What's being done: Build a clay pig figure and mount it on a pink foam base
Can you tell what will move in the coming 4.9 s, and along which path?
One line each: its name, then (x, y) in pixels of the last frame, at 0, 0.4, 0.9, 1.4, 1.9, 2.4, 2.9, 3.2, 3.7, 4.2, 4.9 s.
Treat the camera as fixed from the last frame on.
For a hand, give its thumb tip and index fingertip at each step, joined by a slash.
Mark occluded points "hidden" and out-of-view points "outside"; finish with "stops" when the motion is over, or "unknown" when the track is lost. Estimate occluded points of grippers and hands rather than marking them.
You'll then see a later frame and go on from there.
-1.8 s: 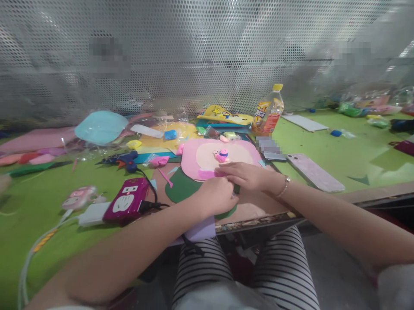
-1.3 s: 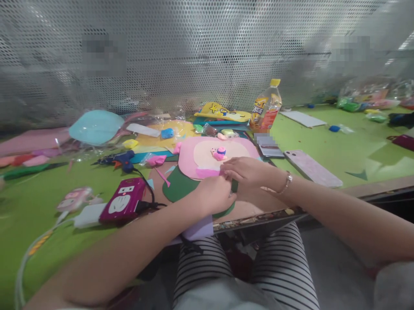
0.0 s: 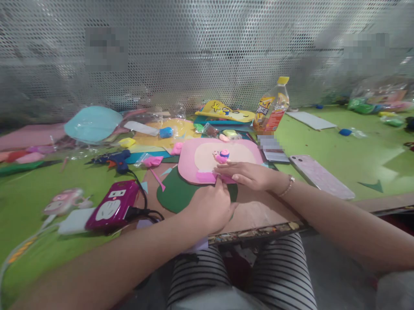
left hand: (237, 204)/(225, 185) (237, 202)/(225, 191) (239, 204)/(225, 187) (238, 203)/(224, 187) (237, 204)/(225, 186) (234, 196)/(224, 183) (231, 198)/(218, 175) (232, 197)/(215, 177) (230, 196)/(214, 173) (228, 195)/(211, 172) (225, 191)/(212, 169)
right hand: (232, 180)/(216, 174) (231, 186)/(214, 177) (229, 180)/(211, 170) (227, 180)/(209, 171) (228, 178)/(211, 171) (233, 176)/(217, 174) (232, 176)/(220, 176) (234, 179)/(226, 178) (230, 184)/(220, 180) (236, 175)/(221, 169) (230, 176)/(217, 171)

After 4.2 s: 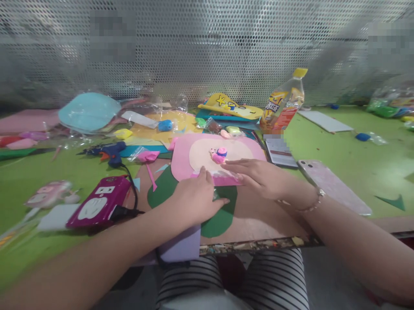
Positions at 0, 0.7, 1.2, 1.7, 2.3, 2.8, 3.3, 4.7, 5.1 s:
left hand: (226, 199)/(210, 172) (223, 195)/(210, 169) (234, 208)/(221, 187) (233, 207)/(221, 191) (234, 208)/(220, 190) (233, 207)/(220, 186) stops
right hand: (236, 180)/(220, 171) (229, 180)/(216, 172) (227, 183)/(213, 175) (222, 177)/(208, 173) (216, 183)/(202, 173) (221, 180)/(206, 170) (218, 179)/(205, 171) (228, 162)/(225, 170) (229, 163)/(224, 167)

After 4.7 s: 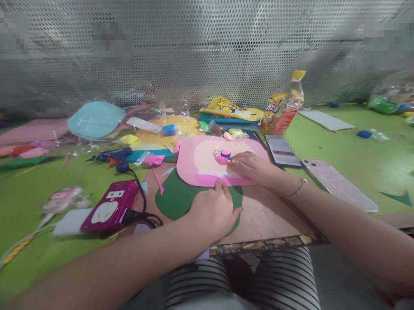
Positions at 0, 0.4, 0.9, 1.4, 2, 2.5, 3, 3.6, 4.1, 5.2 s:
left hand: (239, 209)/(225, 184) (239, 209)/(225, 185) (237, 203)/(224, 177) (233, 196)/(216, 174) (231, 195)/(218, 173) (231, 195)/(220, 174) (232, 195)/(216, 178) (227, 194)/(210, 179) (225, 188)/(215, 170) (213, 185)/(201, 177)
right hand: (233, 163)/(230, 171) (233, 164)/(229, 168) (236, 175)/(232, 182) (242, 181)/(242, 183) (236, 184)/(232, 185) (236, 184)/(229, 181) (238, 184)/(241, 185) (236, 184)/(231, 182) (238, 184)/(236, 184) (242, 184)/(234, 180)

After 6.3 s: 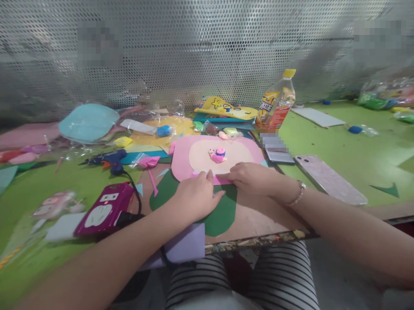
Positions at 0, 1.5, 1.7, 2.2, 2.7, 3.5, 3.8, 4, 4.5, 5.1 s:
left hand: (222, 192)/(210, 171) (223, 191)/(216, 173) (223, 191)/(216, 172) (222, 191)/(216, 172) (222, 191)/(216, 172) (223, 191)/(211, 183) (229, 197)/(219, 187) (229, 195)/(217, 187) (230, 203)/(221, 193) (230, 201)/(215, 185)
right hand: (232, 180)/(220, 181) (236, 180)/(234, 178) (238, 180)/(241, 180) (242, 176)/(233, 177) (243, 184)/(245, 184) (273, 167)/(274, 175) (248, 178)/(244, 177) (248, 179)/(251, 179) (230, 194)/(215, 184) (232, 199)/(235, 195)

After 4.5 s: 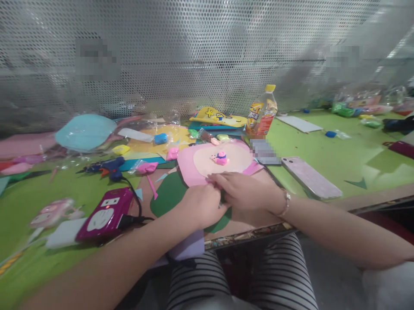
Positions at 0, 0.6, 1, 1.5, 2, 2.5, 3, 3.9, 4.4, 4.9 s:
left hand: (226, 203)/(217, 194) (227, 200)/(212, 188) (228, 202)/(208, 187) (227, 200)/(212, 183) (227, 202)/(207, 181) (226, 202)/(209, 178) (226, 202)/(212, 179) (224, 199)/(213, 174) (224, 197)/(211, 173) (223, 198)/(209, 184)
right hand: (226, 194)/(212, 185) (228, 198)/(230, 194) (231, 199)/(231, 192) (227, 195)/(212, 176) (231, 190)/(222, 180) (237, 186)/(226, 176) (238, 186)/(229, 181) unknown

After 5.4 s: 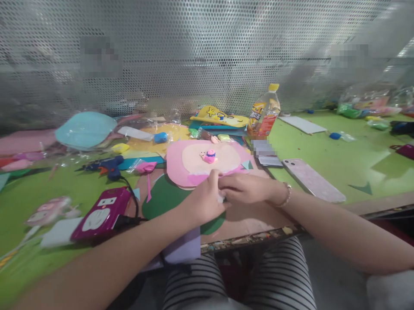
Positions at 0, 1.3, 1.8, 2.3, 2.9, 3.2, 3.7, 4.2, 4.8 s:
left hand: (229, 202)/(224, 178) (225, 200)/(209, 190) (231, 207)/(219, 189) (225, 205)/(213, 193) (226, 207)/(212, 199) (226, 207)/(213, 198) (224, 207)/(215, 197) (225, 209)/(212, 191) (225, 208)/(210, 188)
right hand: (222, 194)/(223, 197) (222, 168)/(221, 168) (217, 179)/(207, 183) (222, 192)/(206, 185) (221, 190)/(220, 184) (221, 191)/(217, 181) (214, 195)/(205, 183) (223, 192)/(218, 183) (222, 194)/(218, 184)

